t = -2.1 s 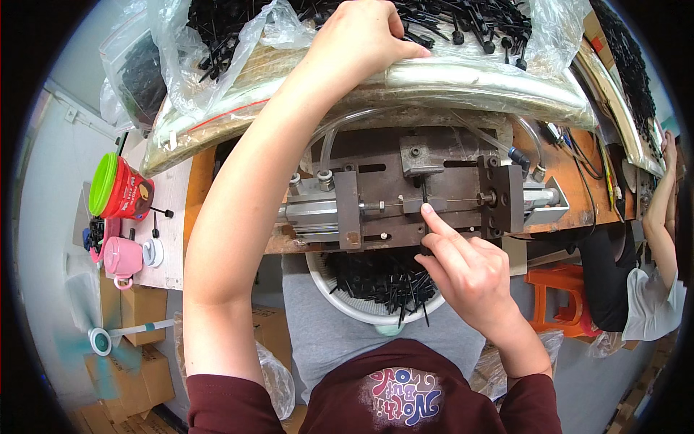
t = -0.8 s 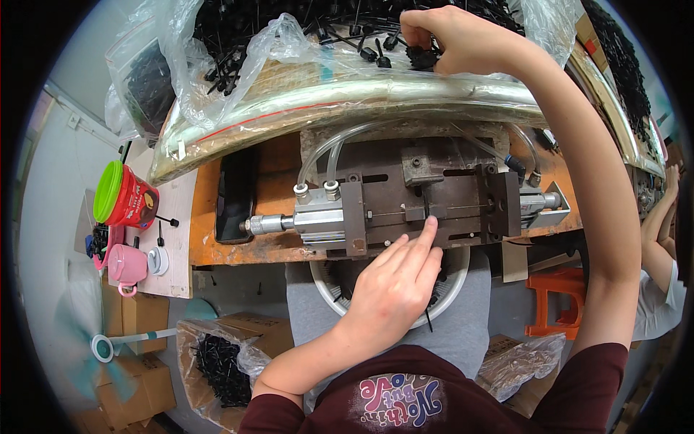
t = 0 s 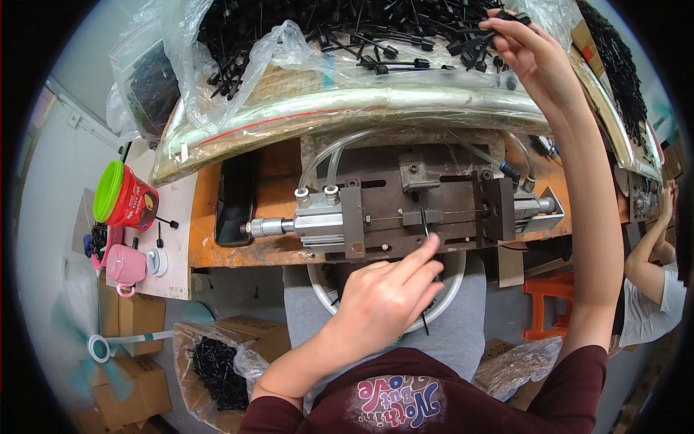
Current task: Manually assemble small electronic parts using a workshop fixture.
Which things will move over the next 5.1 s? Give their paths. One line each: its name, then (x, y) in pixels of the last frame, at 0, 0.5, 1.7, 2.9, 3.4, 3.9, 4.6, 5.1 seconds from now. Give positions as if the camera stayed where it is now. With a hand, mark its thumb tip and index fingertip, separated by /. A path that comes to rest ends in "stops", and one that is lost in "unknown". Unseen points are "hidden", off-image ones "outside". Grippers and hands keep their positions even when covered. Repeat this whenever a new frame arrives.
bunch of black plastic stems: (483, 41) (487, 188) (497, 248) (487, 250) (508, 242) (421, 227) hidden hidden
black plastic stem with cap: hidden (431, 250) (418, 221) hidden hidden hidden hidden hidden
black plastic stem with cap: hidden hidden hidden (419, 229) (422, 214) hidden hidden hidden
black plastic stem with cap: hidden hidden hidden hidden hidden hidden (417, 157) (409, 218)
left hand: (433, 287)/(432, 263) (411, 292)/(420, 252) (420, 279)/(424, 257) (422, 285)/(430, 260) (421, 273)/(427, 250) (397, 48)/(401, 39) (411, 215)/(430, 178) (415, 280)/(419, 259)
right hand: (498, 27)/(489, 21) (496, 174)/(476, 156) (484, 252)/(487, 240) (464, 253)/(477, 222) (483, 274)/(509, 231) (432, 275)/(429, 259) (501, 86)/(491, 63) (450, 56)/(442, 47)

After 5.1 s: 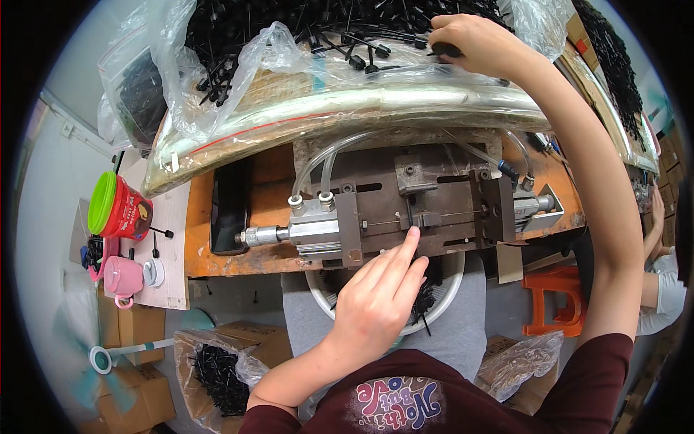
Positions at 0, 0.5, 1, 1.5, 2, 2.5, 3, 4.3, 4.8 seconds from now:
bunch of black plastic stems: (445, 49) (456, 21) (477, 193) (511, 208) (498, 238) (527, 226) (501, 270) (424, 235) (423, 214)
black plastic stem with cap: hidden hidden (437, 242) (421, 219) (421, 232) hidden hidden hidden hidden
black plastic stem with cap: hidden hidden hidden hidden (465, 279) (422, 223) (420, 222) hidden hidden
left hand: (418, 283)/(421, 262) (425, 273)/(425, 254) (424, 284)/(412, 229) (426, 275)/(426, 257) (454, 311)/(449, 272) (428, 282)/(428, 264) (447, 297)/(447, 256) (417, 122)/(415, 98) (404, 52)/(415, 44)
right hand: (448, 53)/(440, 43) outside/(457, 6) (474, 179)/(464, 174) (519, 188)/(511, 181) (483, 240)/(476, 233) (515, 227)/(511, 212) (488, 266)/(491, 242) (453, 275)/(454, 256) (435, 277)/(431, 257)

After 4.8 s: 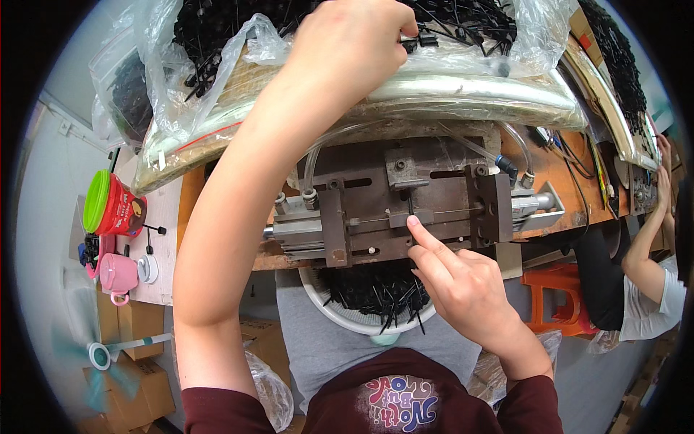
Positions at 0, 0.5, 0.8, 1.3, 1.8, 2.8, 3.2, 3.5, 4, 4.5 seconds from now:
black plastic stem with cap: (418, 41) (408, 193) (428, 235) (412, 221) (419, 203) hidden hidden hidden hidden hidden
bunch of black plastic stems: hidden hidden hidden (384, 43) outside (480, 245) (505, 226) (505, 233) (511, 212) (504, 218)
black plastic stem with cap: hidden hidden hidden hidden hidden (435, 276) (413, 219) (412, 215) (406, 251) hidden
black plastic stem with cap: hidden hidden hidden hidden hidden hidden hidden hidden (435, 273) (412, 213)
left hand: (389, 41)/(402, 33) (399, 271)/(418, 238) (420, 308)/(433, 282) (414, 288)/(417, 267) (418, 271)/(415, 261) (425, 328)/(426, 287) (416, 280)/(415, 260) (415, 273)/(415, 252) (422, 319)/(431, 293) (414, 274)/(415, 254)
right hand: (425, 278)/(420, 258) (348, 36)/(379, 14) (328, 45)/(355, 27) (389, 58)/(382, 36) (498, 0)/outside (474, 224)/(468, 221) (512, 201)/(506, 200) (512, 216)/(509, 211) (497, 220)/(500, 205) (523, 248)/(507, 200)

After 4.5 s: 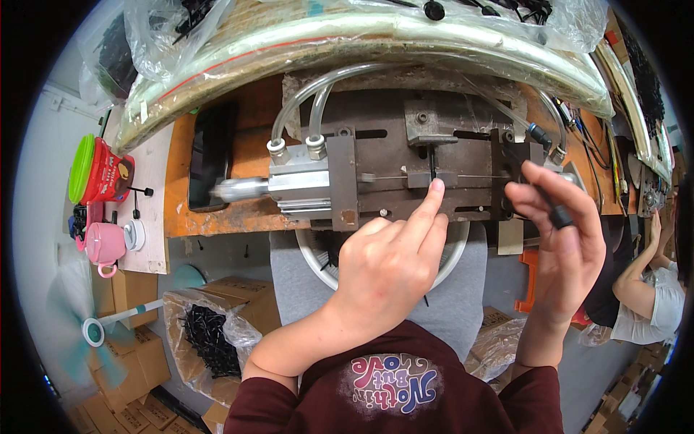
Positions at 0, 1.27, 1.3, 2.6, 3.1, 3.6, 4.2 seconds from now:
bunch of black plastic stems: hidden outside outside (491, 150) (566, 198) (509, 195) hidden
black plastic stem with cap: hidden hidden hidden (456, 223) (432, 177) (433, 196) hidden
black plastic stem with cap: hidden hidden hidden hidden hidden (484, 232) (432, 177)
left hand: (430, 243)/(434, 221) (414, 261)/(426, 228) (420, 264)/(429, 234) (441, 269)/(448, 210) (429, 242)/(433, 221) (447, 291)/(469, 266) (429, 243)/(432, 221)
right hand: (561, 230)/(545, 174) (465, 41)/(466, 19) (461, 12)/outside (471, 210)/(462, 170) (561, 186)/(538, 192) (490, 205)/(461, 211) (562, 203)/(530, 211)

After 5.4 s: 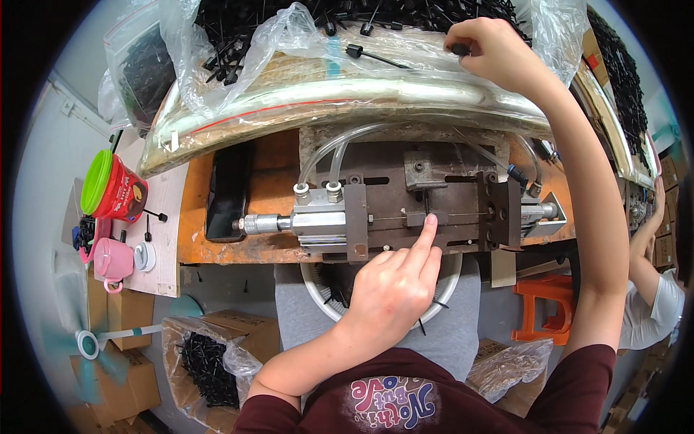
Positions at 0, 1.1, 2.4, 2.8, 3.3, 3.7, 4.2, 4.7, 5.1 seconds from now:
black plastic stem with cap: (427, 208) (146, 231) (157, 234) stops
black plastic stem with cap: (460, 49) (449, 238) (436, 234) (426, 220) (430, 213) (432, 262) hidden hidden hidden
black plastic stem with cap: (372, 56) (372, 56) (372, 56) (372, 56) (377, 59) (393, 85) (423, 220) (430, 228) (428, 214)
black plastic stems with caps: hidden hidden hidden hidden hidden hidden (487, 53) (508, 49) (545, 79)
left hand: (429, 271)/(432, 253) (145, 248)/(141, 234) (154, 238)/(122, 223) (261, 243)/(251, 207) (363, 56)/(363, 45) (396, 131)/(393, 107) (412, 299)/(422, 265) (422, 289)/(429, 267) (431, 273)/(432, 256)
right hand: (467, 54)/(458, 37) (516, 239)/(478, 210) (448, 283)/(452, 259) (432, 272)/(436, 256) (435, 275)/(436, 258) (530, 41)/(517, 21) (505, 67)/(479, 40) (513, 61)/(502, 47) (550, 85)/(542, 67)

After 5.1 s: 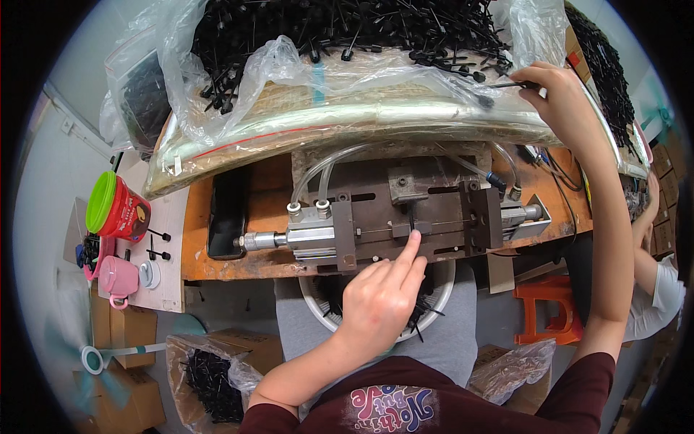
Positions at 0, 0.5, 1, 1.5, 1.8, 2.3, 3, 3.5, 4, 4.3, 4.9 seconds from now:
black plastic stems with caps: (518, 85) (491, 177) (491, 225) (498, 244) (458, 253) (412, 225) hidden hidden hidden hidden hidden
black plastic stem with cap: hidden hidden (401, 243) (413, 226) (411, 226) hidden hidden hidden hidden hidden hidden
bunch of black plastic stems: hidden hidden hidden hidden hidden hidden (440, 58) (405, 76) (403, 73) (404, 76) (385, 76)
left hand: (419, 280)/(418, 264) (424, 279)/(420, 257) (409, 289)/(414, 263) (414, 281)/(416, 259) (414, 281)/(416, 260) (395, 345)/(397, 330) (403, 351)/(414, 310) (406, 353)/(416, 326) stops
right hand: (523, 90)/(515, 73) (487, 195)/(485, 167) (458, 262)/(468, 223) (451, 295)/(477, 263) (452, 288)/(453, 262) (421, 281)/(418, 263) (452, 68)/(455, 46) (430, 80)/(405, 64) (439, 82)/(411, 70) (435, 82)/(415, 69) (424, 84)/(397, 68)

